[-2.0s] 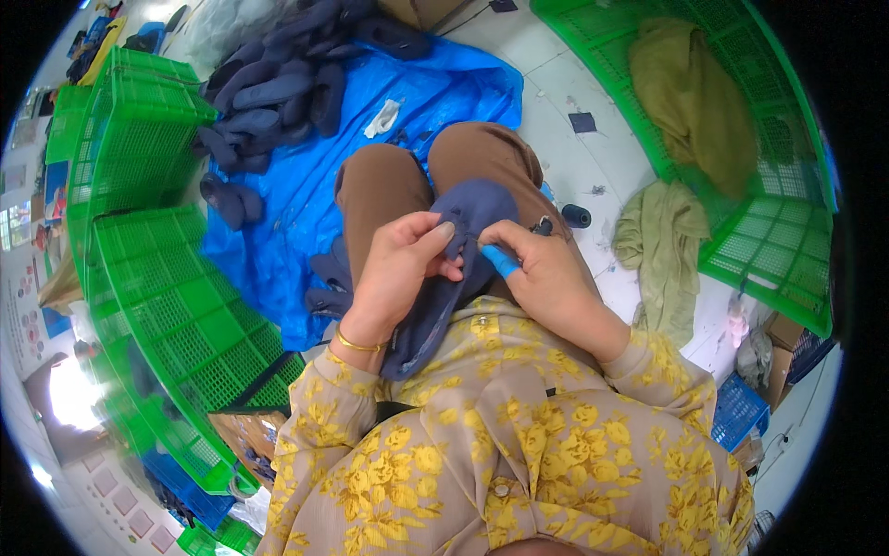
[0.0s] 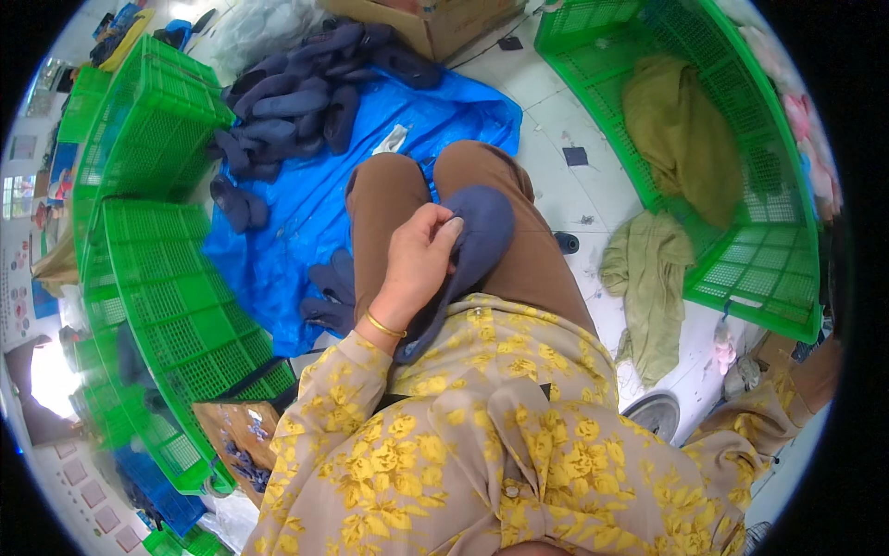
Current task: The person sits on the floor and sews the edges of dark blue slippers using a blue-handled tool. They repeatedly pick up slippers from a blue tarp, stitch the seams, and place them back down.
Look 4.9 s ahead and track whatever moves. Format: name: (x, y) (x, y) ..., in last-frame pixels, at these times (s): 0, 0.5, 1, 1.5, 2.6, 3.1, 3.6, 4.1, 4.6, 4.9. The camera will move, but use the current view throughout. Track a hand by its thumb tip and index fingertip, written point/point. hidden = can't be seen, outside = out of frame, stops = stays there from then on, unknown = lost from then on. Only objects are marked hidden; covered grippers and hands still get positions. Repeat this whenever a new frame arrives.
dark blue slipper: (451, 271) (459, 258) (435, 273) (431, 280) (446, 275) (444, 271) (457, 254) (448, 268) (452, 256) (458, 248)
black thread snips: hidden hidden (570, 260) (526, 207) hidden hidden hidden (519, 223) (539, 215) (600, 184)
left hand: (458, 223)/(456, 226) (468, 236)/(457, 238) (444, 251)/(445, 252) (446, 251)/(448, 254) (453, 238)/(426, 241) (447, 234)/(436, 233) (463, 256)/(450, 256) (451, 263)/(447, 264) (461, 259)/(465, 259) (470, 258)/(470, 253)

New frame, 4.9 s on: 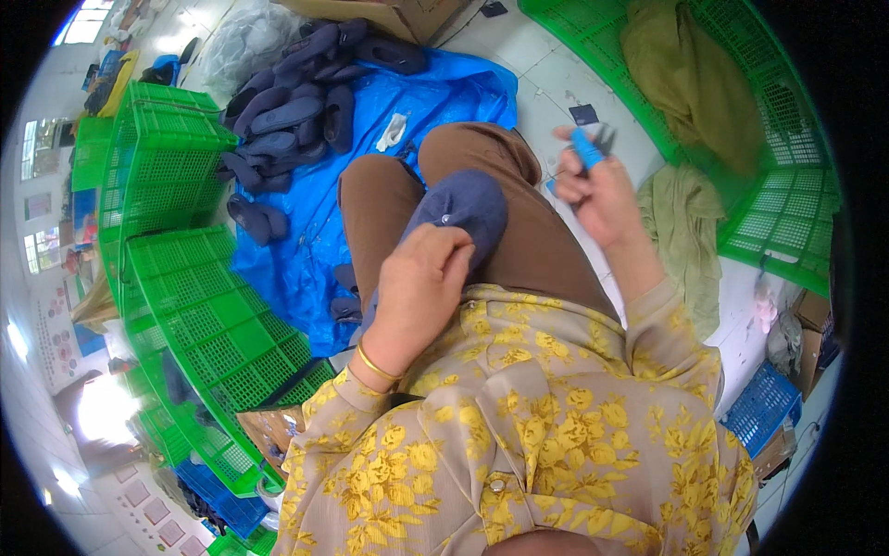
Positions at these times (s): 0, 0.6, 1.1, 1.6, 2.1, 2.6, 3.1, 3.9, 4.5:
dark blue slipper: (456, 239) (452, 253) (462, 248) (446, 262) (451, 262) (443, 263) (440, 260) (164, 388) (164, 388)
dark blue slipper: (346, 309) (346, 309) (346, 309) (346, 309) (346, 309) (346, 309) (346, 309) (346, 309) (384, 309)
black thread snips: (599, 147) (691, 198) (813, 209) (493, 227) (494, 222) (497, 218) (551, 193) (615, 163) (592, 209)
left hand: (466, 249)/(466, 244) (449, 236)/(448, 230) (453, 235)/(462, 225) (443, 224)/(444, 228) (450, 225)/(448, 227) (411, 266)/(398, 248) (388, 284)/(386, 279) (220, 430)/(223, 425) (404, 318)/(403, 315)
right hand: (582, 138)/(562, 137) (701, 175)/(696, 170) (817, 184)/(816, 169) (501, 251)/(496, 225) (501, 248)/(494, 231) (510, 230)/(490, 209) (581, 201)/(577, 197) (593, 172)/(590, 167) (583, 203)/(576, 190)

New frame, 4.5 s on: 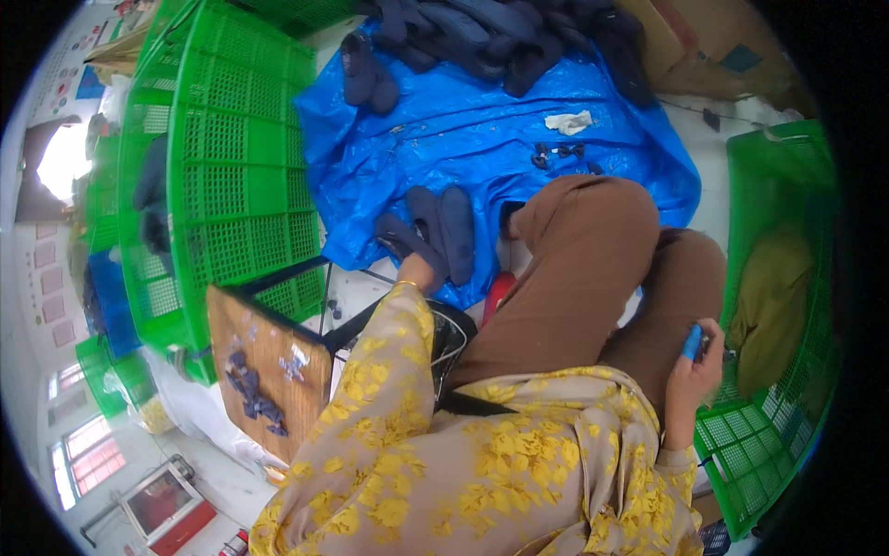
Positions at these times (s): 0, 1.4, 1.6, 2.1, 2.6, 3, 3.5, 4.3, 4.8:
dark blue slipper: (410, 249) (632, 307) stops
small dark blue fabric bow: hidden hidden hidden (226, 337) (628, 382) (623, 387) (610, 408) (606, 412) (604, 419)
black thread snips: (702, 345) (720, 317) (709, 301) (714, 311) (689, 396) (682, 397) (663, 421) (649, 435) (646, 437)
left hand: (427, 271)/(426, 267) (646, 359)/(654, 335) (332, 300)/(323, 290) (233, 336)/(227, 337) (624, 396)/(641, 373) (613, 393)/(621, 376) (593, 404)/(609, 395) (584, 406)/(597, 394) (587, 411)/(597, 406)
right hand: (699, 334)/(703, 321) (705, 311)/(705, 295) (696, 298)/(693, 291) (696, 304)/(699, 308) (646, 403)/(661, 381) (643, 409)/(658, 387) (639, 427)/(641, 410) (638, 437)/(634, 418) (631, 442)/(628, 427)

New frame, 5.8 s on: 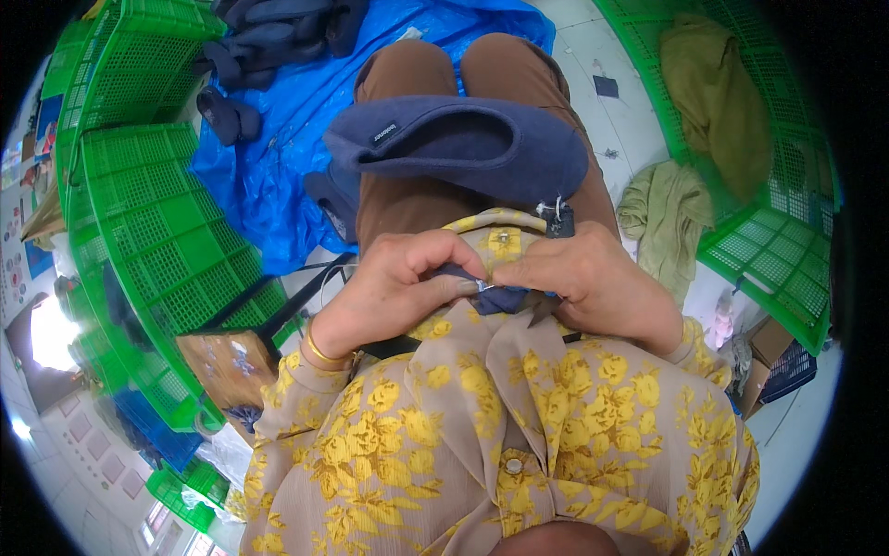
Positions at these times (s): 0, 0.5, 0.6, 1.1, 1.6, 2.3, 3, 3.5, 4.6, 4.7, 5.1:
dark blue slipper: (456, 146) (456, 146) (456, 146) (456, 146) (456, 146) (456, 146) (456, 146) (454, 140) (453, 173) stops
small dark blue fabric bow: (482, 288) (481, 280) (483, 276) (491, 271) (476, 238) (480, 243) (509, 234) (534, 196) (518, 158) (515, 160) (512, 163)
black thread snips: (549, 271) (541, 275) (544, 270) (544, 240) (553, 229) (547, 239) (573, 225) (589, 216) (574, 185) (572, 185) (566, 189)
left hand: (470, 288)/(475, 278) (471, 280)/(480, 267) (474, 279)/(481, 264) (480, 270)/(481, 258) (487, 239)/(483, 231) (494, 241)/(491, 241) (495, 227)/(490, 233) (486, 166)/(478, 162) (487, 178)/(494, 166) (486, 177)/(492, 167) (486, 171)/(487, 167)
right hand: (539, 292)/(503, 282) (535, 287)/(508, 275) (536, 282)/(511, 265) (532, 268)/(503, 249) (521, 241)/(499, 220) (530, 251)/(504, 239) unknown

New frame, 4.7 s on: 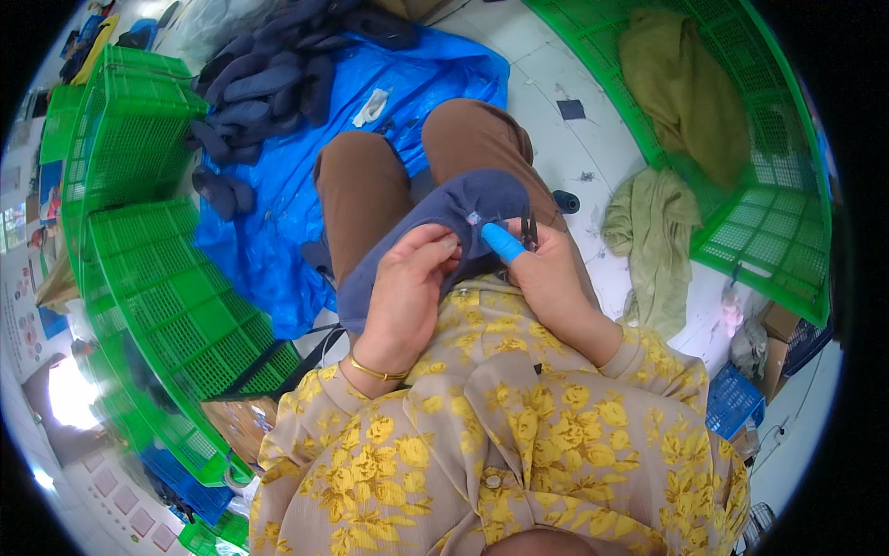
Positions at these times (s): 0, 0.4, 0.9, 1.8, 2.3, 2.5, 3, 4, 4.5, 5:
small dark blue fabric bow: (474, 220) (472, 223) (470, 225) (449, 246) (450, 243) (451, 242) (452, 241) (456, 249) (466, 256) (465, 254)
black thread snips: (529, 232) (525, 236) (514, 239) (521, 254) (522, 242) (522, 239) (522, 240) hidden hidden (524, 275)
left hand: (449, 241)/(454, 230) (448, 235)/(450, 231) (468, 215)/(458, 238) (441, 244)/(441, 250) (442, 242)/(444, 242) (442, 242)/(446, 242) (444, 245)/(450, 244) (453, 245)/(457, 251) (461, 255)/(471, 247) (458, 254)/(472, 240)
right hand: (490, 232)/(486, 241) (486, 236)/(486, 246) (482, 241)/(484, 241) (487, 272)/(472, 250) (488, 267)/(473, 243) (483, 259)/(472, 235) (481, 258)/(476, 235) (797, 149)/(781, 123) (622, 206)/(619, 185) (522, 279)/(495, 251)

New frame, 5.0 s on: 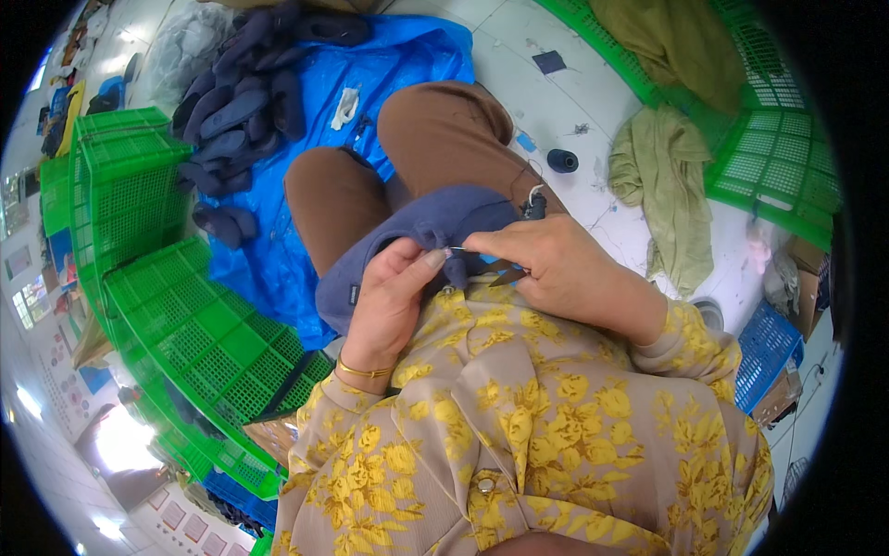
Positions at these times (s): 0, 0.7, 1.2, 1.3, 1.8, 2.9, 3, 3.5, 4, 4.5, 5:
dark blue slipper: (414, 247) (411, 248) (409, 248) (409, 249) (406, 253) (400, 254) (400, 255) (397, 255) (399, 257) (371, 251) (326, 247)
small dark blue fabric bow: (447, 253) (462, 245) (470, 244) (471, 245) (478, 241) (464, 232) (463, 233) (456, 239) (448, 246) (439, 254) (410, 281)
black thread snips: (514, 264) (503, 266) (494, 257) (493, 253) (511, 225) (491, 220) (490, 221) (467, 254) (465, 252) (413, 186) (425, 208)
sewing needle with thread: (457, 249) (465, 245) (472, 239) (473, 238) (480, 233) hidden hidden hidden hidden hidden hidden
left hand: (439, 254)/(452, 235) (454, 251)/(445, 251) (460, 256)/(452, 251) (459, 255)/(455, 251) (451, 245)/(456, 247) (456, 239)/(463, 241) (456, 240)/(464, 241) (456, 242)/(462, 234) (461, 254)/(468, 242) (426, 268)/(417, 258) (383, 319)/(367, 307)
right hand: (513, 268)/(477, 244) (503, 269)/(489, 251) (505, 253)/(498, 248) (509, 248)/(499, 242) (522, 223)/(482, 222) (473, 239)/(482, 214) (469, 240)/(478, 211) (475, 245)/(453, 236) (473, 262)/(447, 264) (370, 236)/(365, 230) unknown

